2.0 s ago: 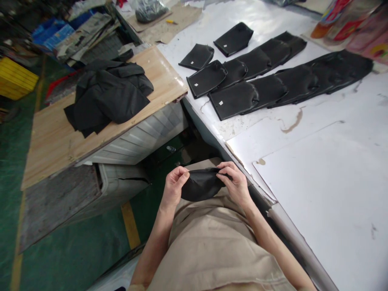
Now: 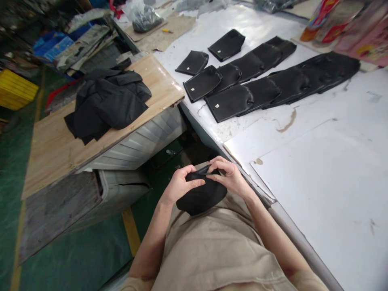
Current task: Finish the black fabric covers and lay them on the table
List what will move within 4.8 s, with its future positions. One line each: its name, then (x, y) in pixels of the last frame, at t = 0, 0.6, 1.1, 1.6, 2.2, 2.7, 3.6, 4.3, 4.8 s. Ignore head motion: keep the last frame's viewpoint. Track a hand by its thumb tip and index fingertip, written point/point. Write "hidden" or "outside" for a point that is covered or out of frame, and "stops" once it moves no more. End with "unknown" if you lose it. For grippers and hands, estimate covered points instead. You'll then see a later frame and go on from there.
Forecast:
black fabric cover: (202, 195) (202, 196) (200, 194) (202, 184) (203, 190) (205, 191) (211, 190) (207, 190) (208, 190)
left hand: (206, 181)/(198, 180) (206, 181)/(198, 179) (201, 174)/(197, 178) (196, 172)/(198, 176) (203, 174)/(201, 179) (203, 176)/(201, 180) (207, 179)/(205, 181) (205, 179)/(204, 180) (208, 182)/(208, 181)
right hand: (207, 175)/(209, 174) (210, 172)/(218, 179) (210, 171)/(217, 177) (203, 179)/(211, 179) (206, 182)/(208, 183) (207, 185)/(207, 179) (210, 179)/(214, 174) (209, 188)/(212, 185) (212, 177)/(214, 179)

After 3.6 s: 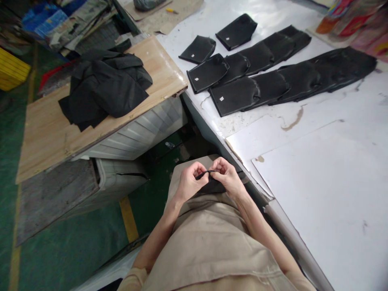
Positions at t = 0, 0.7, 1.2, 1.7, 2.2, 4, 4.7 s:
black fabric cover: (210, 184) (206, 184) (206, 184) (201, 184) (206, 181) (210, 181) (199, 184)
right hand: (210, 174)/(215, 169) (209, 183)/(212, 180) (212, 172)/(214, 174) (213, 174)/(214, 177) (214, 171)/(215, 172) (231, 159)/(230, 168) (225, 153)/(220, 163)

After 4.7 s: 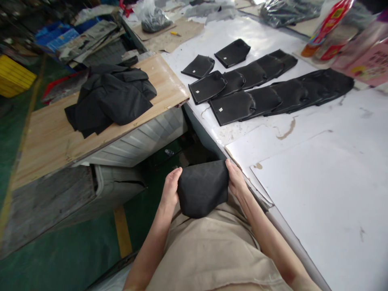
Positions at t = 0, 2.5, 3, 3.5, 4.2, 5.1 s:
black fabric cover: (203, 188) (274, 132) (248, 118) stops
black fabric cover: (232, 107) (232, 107) (237, 117) (230, 115) (225, 137) (218, 167)
right hand: (225, 160)/(221, 170) (276, 137)/(278, 144) (260, 120)/(266, 116) (248, 114)/(249, 111) (249, 134)/(242, 122) (243, 131)/(231, 133)

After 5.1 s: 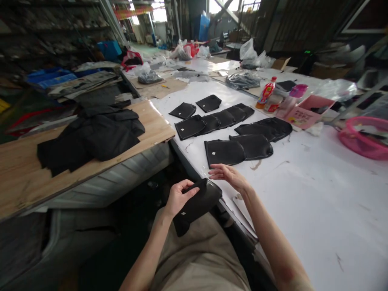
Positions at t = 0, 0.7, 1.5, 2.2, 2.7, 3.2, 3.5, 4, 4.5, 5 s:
black fabric cover: (199, 203) (183, 222) (182, 223) (181, 229) (179, 224) (181, 230) (182, 228) (182, 222) stops
left hand: (198, 189)/(196, 191) (183, 211)/(181, 215) (169, 220)/(176, 214) (154, 212)/(157, 219) (155, 212)/(153, 225) (154, 213)/(155, 223) (153, 213)/(151, 226) (152, 215)/(150, 228) (150, 217)/(149, 226) (151, 216)/(152, 221)
right hand: (219, 166)/(210, 167) (193, 218)/(198, 213) (195, 208)/(197, 203) (195, 206)/(195, 197) (195, 214)/(200, 208) (197, 205)/(200, 208) (199, 203)/(202, 207) (202, 201)/(207, 208) stops

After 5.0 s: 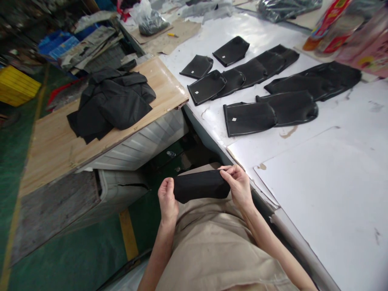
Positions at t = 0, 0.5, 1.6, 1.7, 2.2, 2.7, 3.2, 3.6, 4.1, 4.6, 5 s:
black fabric cover: (201, 186) (202, 185) (204, 192) (204, 192) (206, 194) (211, 195) (211, 196) (212, 196) (213, 196) (213, 198) (209, 197)
left hand: (172, 179)/(174, 183) (207, 185)/(203, 179) (203, 178)/(201, 191) (203, 177)/(202, 190) (210, 183)/(208, 187) stops
right hand: (221, 171)/(227, 177) (207, 180)/(214, 184) (208, 189)/(214, 187) (208, 191)/(213, 188) (210, 189)/(211, 191) (214, 181)/(216, 183) (214, 185)/(213, 179) (214, 185)/(213, 178) (215, 184)/(213, 180) (215, 184)/(214, 181) (214, 195)/(214, 189)

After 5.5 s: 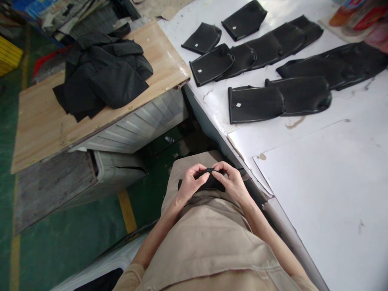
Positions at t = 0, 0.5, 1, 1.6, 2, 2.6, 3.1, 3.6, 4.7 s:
black fabric cover: (209, 182) (208, 181) (201, 177) (202, 177) (201, 176) (201, 170) (203, 177) (204, 178) (203, 181)
left hand: (209, 173)/(209, 175) (209, 173)/(206, 177) (189, 165)/(187, 171) (188, 165)/(187, 171) (185, 164)/(184, 170) (201, 172)/(199, 169) (200, 168)/(196, 174) (203, 168)/(202, 171) (204, 170)/(202, 174)
right hand: (213, 172)/(216, 173) (211, 173)/(213, 174) (219, 170)/(221, 175) (218, 166)/(222, 172) (220, 165)/(222, 170) (205, 168)/(209, 172) (210, 170)/(212, 167) (210, 169)/(210, 171) (206, 180)/(205, 177)

